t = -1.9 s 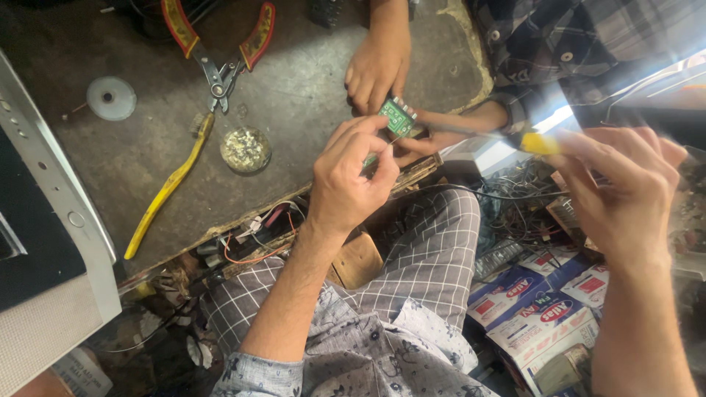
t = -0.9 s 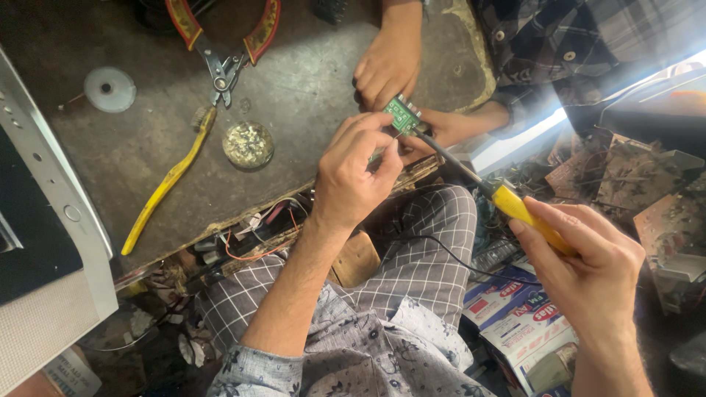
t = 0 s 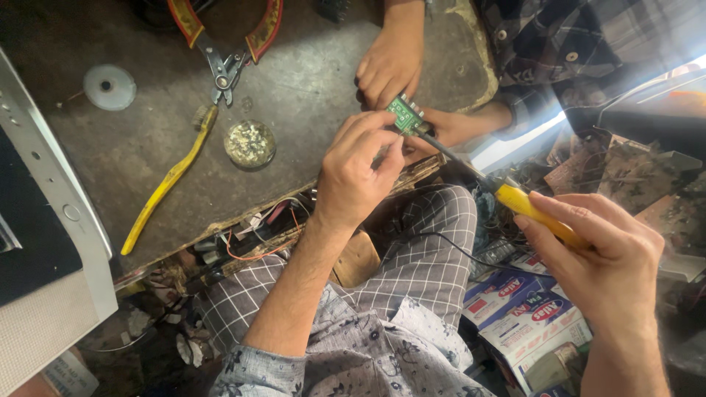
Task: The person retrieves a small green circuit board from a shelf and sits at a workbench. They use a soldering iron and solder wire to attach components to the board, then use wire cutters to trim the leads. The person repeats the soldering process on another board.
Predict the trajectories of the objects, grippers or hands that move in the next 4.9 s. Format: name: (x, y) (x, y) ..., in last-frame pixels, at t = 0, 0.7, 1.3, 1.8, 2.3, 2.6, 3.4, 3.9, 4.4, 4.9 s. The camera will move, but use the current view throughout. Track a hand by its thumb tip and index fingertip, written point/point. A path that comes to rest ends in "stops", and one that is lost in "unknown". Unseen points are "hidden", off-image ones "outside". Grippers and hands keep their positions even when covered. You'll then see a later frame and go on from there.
yellow-handled soldering iron: (509, 195) (513, 192) (583, 170) (558, 190) (553, 254) (579, 279) (549, 141) (528, 130) stops
thin coiled solder wire: (390, 146) (390, 145) (373, 130) (373, 130) (348, 146) (362, 175) (386, 145) stops
left hand: (397, 143)/(392, 138) (393, 143)/(386, 141) (369, 139)/(359, 128) (371, 141)/(362, 136) (347, 153)/(330, 142) (357, 184)/(343, 178) (393, 142)/(385, 138) stops
right hand: (526, 218)/(538, 190) (530, 215)/(541, 185) (598, 175)/(613, 157) (571, 206)/(598, 187) (564, 272)/(592, 258) (587, 293)/(623, 280) (563, 160)/(590, 139) (547, 144)/(565, 125) (546, 139)/(566, 123) (546, 142)/(563, 115)

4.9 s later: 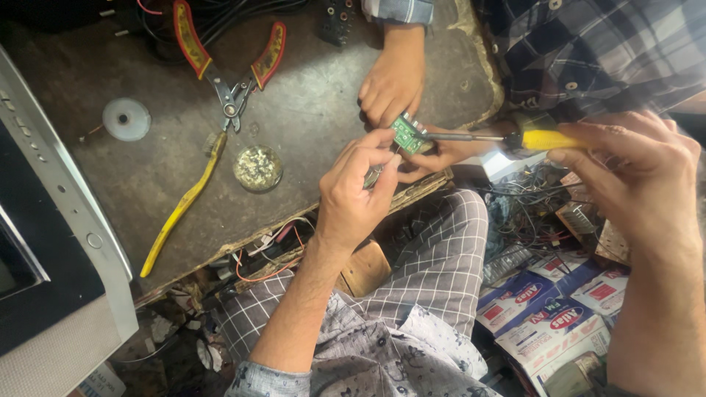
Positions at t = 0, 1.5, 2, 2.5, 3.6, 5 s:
thin coiled solder wire: (387, 161) (388, 160) (385, 160) (378, 142) (380, 159) (375, 146)
left hand: (396, 160)/(386, 155) (397, 158)/(390, 153) (394, 157)/(383, 152) (381, 146)/(368, 142) (393, 152)/(384, 146) (383, 145)/(374, 139)
right hand: (554, 157)/(570, 130) (555, 154)/(573, 132) (559, 151)/(576, 132) (555, 160)/(572, 144) (555, 153)/(573, 132) (558, 148)/(573, 128)

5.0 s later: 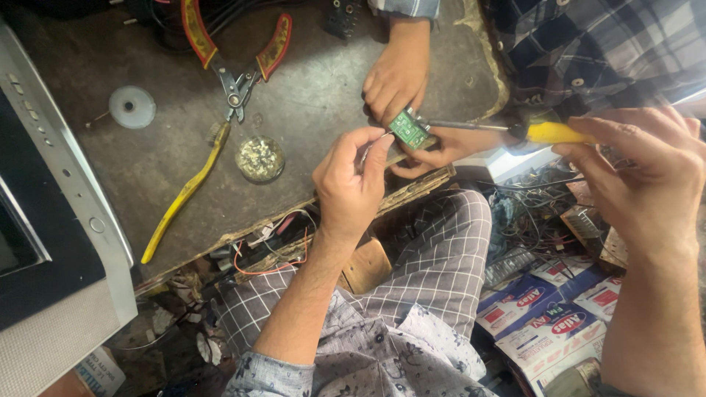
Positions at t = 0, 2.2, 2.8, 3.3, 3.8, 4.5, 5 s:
yellow-handled soldering iron: (538, 132) (586, 198) (500, 230) (486, 225) stops
thin coiled solder wire: (377, 140) hidden (375, 156) (375, 155) (375, 155) (377, 154) (373, 136)
right hand: (563, 147)/(578, 127) (595, 220)/(629, 207) (510, 261)/(531, 238) (494, 255)/(511, 231) stops

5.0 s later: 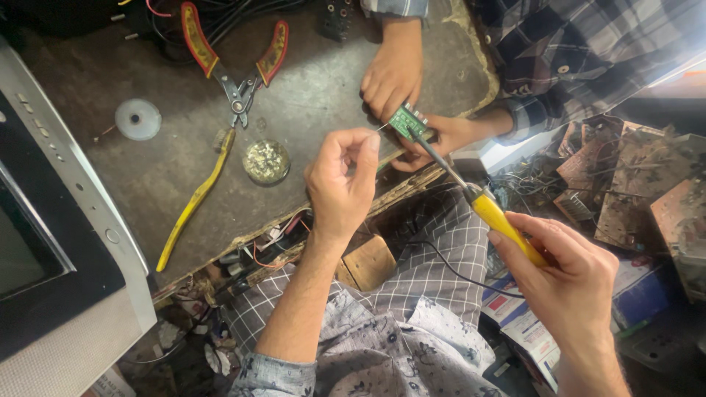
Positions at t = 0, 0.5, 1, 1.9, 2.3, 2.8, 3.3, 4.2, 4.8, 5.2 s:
yellow-handled soldering iron: (485, 207) (485, 207) (469, 219) (580, 141) (528, 123) (520, 124) stops
right hand: (497, 236)/(511, 212) (494, 237)/(511, 214) (477, 250)/(488, 234) (592, 164)/(614, 146) (543, 137)/(563, 116) (534, 137)/(553, 116) (536, 134)/(555, 113) stops

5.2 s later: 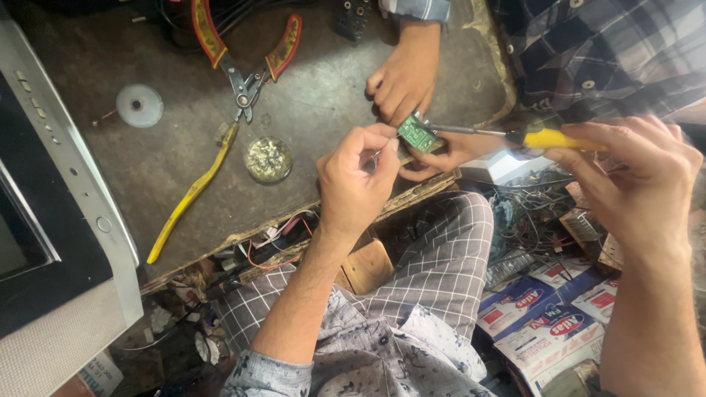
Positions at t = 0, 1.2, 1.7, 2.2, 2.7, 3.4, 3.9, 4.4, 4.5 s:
yellow-handled soldering iron: (536, 139) (554, 123) (536, 127) (533, 125) (535, 123) stops
thin coiled solder wire: (383, 149) (377, 134) (380, 147) (380, 145) (379, 142) (379, 140) (379, 139) (383, 131) (381, 131)
left hand: (393, 142)/(384, 143) (378, 137)/(367, 139) (391, 137)/(383, 138) (390, 135)/(384, 137) (392, 132)/(384, 136) (391, 133)/(383, 137) (393, 130)/(386, 135) (389, 130)/(382, 131) (386, 131)/(378, 133)
right hand: (554, 153)/(576, 131) (571, 141)/(590, 119) (559, 140)/(576, 118) (552, 137)/(569, 115) (553, 136)/(569, 111) (557, 131)/(571, 108) (555, 130)/(569, 105) (556, 131)/(572, 109) (558, 128)/(575, 108)

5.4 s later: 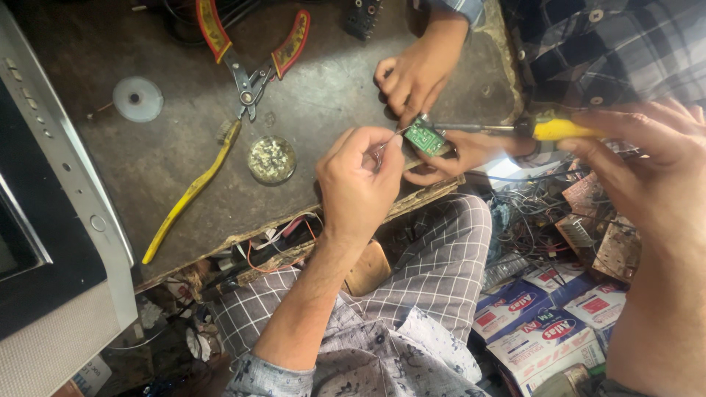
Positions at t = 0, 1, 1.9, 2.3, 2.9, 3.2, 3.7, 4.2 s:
yellow-handled soldering iron: (545, 130) (545, 130) (535, 231) (521, 286) (535, 281) (506, 266) (483, 244) (478, 236)
thin coiled solder wire: (389, 141) (383, 128) (449, 248) (480, 304) (408, 199) (374, 149) (369, 159) (369, 158)
left hand: (394, 137)/(389, 137) (388, 132)/(381, 133) (357, 194)/(376, 192) (463, 318)/(459, 318) (442, 270)/(446, 269) (382, 152)/(378, 153) (392, 148)/(389, 150) (392, 148)/(387, 151)
right hand: (563, 142)/(582, 120) (566, 141)/(585, 120) (540, 264)/(562, 243) (486, 302)/(501, 295) (510, 303)/(528, 286) (514, 302)/(531, 279) (495, 271)/(507, 249) (488, 263)/(501, 242)

